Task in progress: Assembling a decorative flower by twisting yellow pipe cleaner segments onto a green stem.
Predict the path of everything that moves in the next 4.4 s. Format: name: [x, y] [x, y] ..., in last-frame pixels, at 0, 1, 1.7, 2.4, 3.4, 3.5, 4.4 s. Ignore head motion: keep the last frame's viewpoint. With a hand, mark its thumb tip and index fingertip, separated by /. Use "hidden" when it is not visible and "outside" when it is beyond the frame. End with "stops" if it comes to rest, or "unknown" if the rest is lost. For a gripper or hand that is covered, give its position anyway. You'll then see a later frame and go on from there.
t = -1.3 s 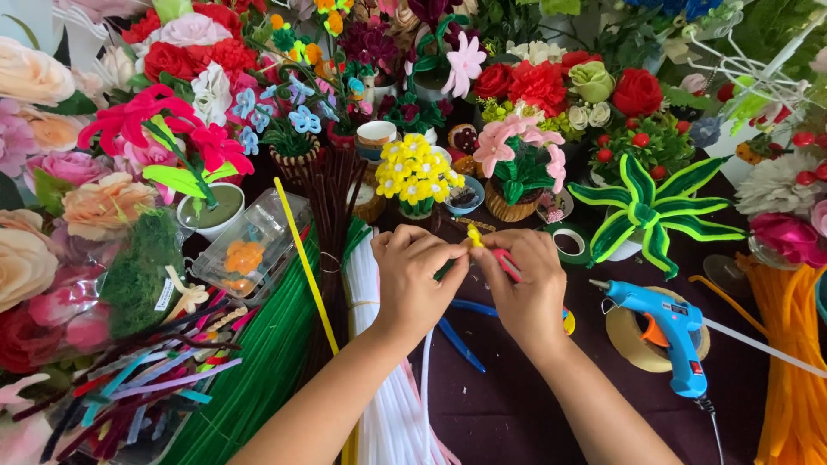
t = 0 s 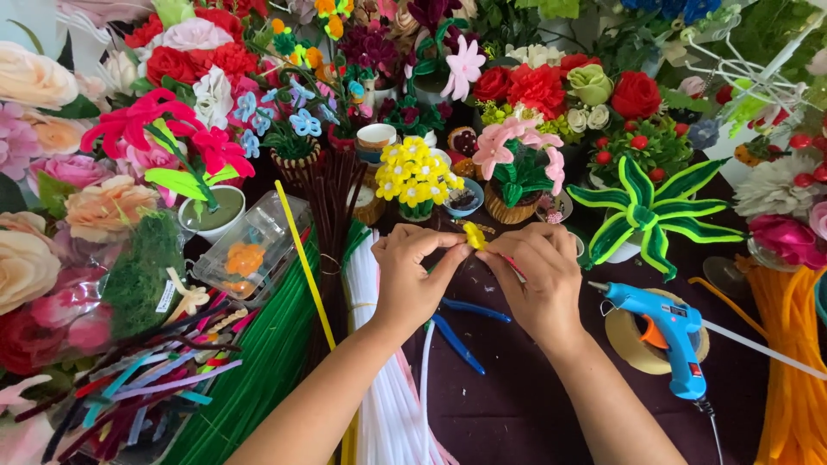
yellow pipe cleaner flower with green stem: [474, 236] [477, 251] [473, 273] [474, 267] [474, 249] [475, 245] [467, 255]
left hand: [467, 248]/[466, 242] [472, 249]/[477, 248] [471, 272]/[467, 288] [467, 268]/[470, 269] [458, 238]/[459, 218] [463, 246]/[457, 224] [466, 261]/[468, 249]
right hand: [485, 247]/[489, 247] [465, 281]/[488, 213] [448, 306]/[458, 245] [461, 275]/[462, 260] [483, 246]/[478, 239] [486, 243]/[481, 234] [480, 248]/[471, 254]

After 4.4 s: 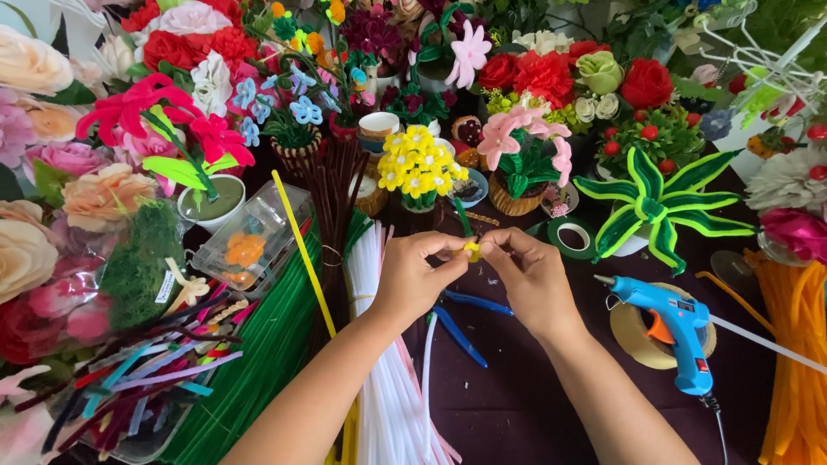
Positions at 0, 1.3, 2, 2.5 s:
yellow pipe cleaner flower with green stem: [472, 248] [469, 240] [467, 238] [469, 232]
left hand: [470, 254]/[472, 242] [465, 246]/[469, 227] [467, 247]/[469, 226] [465, 238]/[468, 231]

